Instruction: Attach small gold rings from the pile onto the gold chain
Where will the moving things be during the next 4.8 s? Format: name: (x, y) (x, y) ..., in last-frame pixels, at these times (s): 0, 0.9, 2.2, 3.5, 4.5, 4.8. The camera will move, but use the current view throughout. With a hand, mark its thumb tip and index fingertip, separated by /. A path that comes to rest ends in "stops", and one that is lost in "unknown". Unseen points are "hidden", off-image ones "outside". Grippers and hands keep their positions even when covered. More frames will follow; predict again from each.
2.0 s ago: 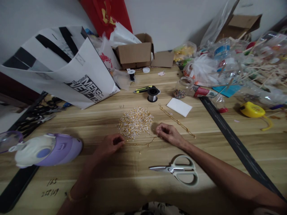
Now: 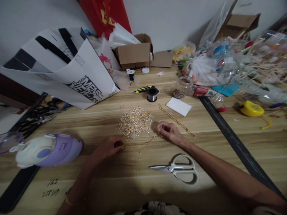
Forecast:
thin gold chain with dangling beads: (136, 144) (146, 143) (139, 143) stops
left hand: (122, 146)/(123, 148) (146, 136)/(146, 138) (145, 124)/(145, 127) (143, 123)/(143, 124) stops

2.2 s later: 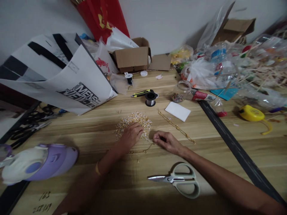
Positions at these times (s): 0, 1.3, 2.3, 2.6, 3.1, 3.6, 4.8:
thin gold chain with dangling beads: (137, 152) (137, 154) (137, 154) (138, 154) (137, 153) (143, 152) (146, 151)
small gold ring: hidden (141, 128) (140, 129) (141, 129) (141, 130) (152, 138) (152, 139)
left hand: (143, 131)/(143, 134) (141, 130)/(141, 131) (142, 131)/(141, 131) (142, 131)/(141, 131) (142, 132)/(140, 132) (152, 140)/(151, 139) (151, 141)/(154, 141)

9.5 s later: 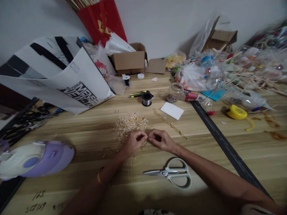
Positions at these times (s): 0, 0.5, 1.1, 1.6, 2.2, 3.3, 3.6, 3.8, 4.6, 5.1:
thin gold chain with dangling beads: (141, 148) (141, 148) (141, 147) (136, 155) stops
right hand: (149, 140)/(150, 140) (152, 135)/(153, 137) (151, 137)/(152, 138) (155, 128)/(154, 129) (154, 129)/(154, 130) (157, 126)/(156, 126) (157, 126)/(157, 127) (157, 126)/(157, 127) (152, 134)/(152, 136) (150, 138)/(150, 139)

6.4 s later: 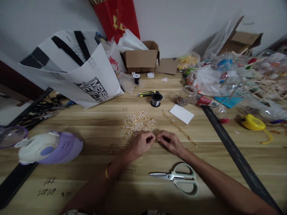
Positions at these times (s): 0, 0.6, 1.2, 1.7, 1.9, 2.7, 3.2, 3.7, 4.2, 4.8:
thin gold chain with dangling beads: (141, 156) (138, 147) (138, 148) (138, 148) (138, 148) (138, 148) (140, 148) (143, 147) stops
small gold ring: hidden hidden hidden hidden hidden hidden (140, 124) (153, 135) (154, 135) (155, 136)
left hand: (153, 140)/(156, 142) (132, 122)/(133, 123) (126, 123)/(127, 124) (126, 122)/(127, 124) (127, 122)/(127, 124) (127, 122)/(127, 124) (141, 124)/(140, 125) (154, 135)/(152, 134) (155, 137)/(153, 134) (156, 138)/(155, 136)

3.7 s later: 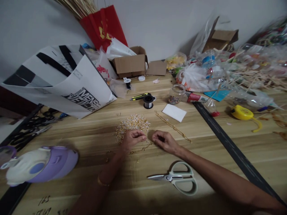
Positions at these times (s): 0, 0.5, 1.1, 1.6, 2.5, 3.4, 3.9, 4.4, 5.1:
left hand: (148, 138)/(145, 136) (148, 139)/(147, 137) (150, 140)/(149, 138) (151, 141)/(150, 139) stops

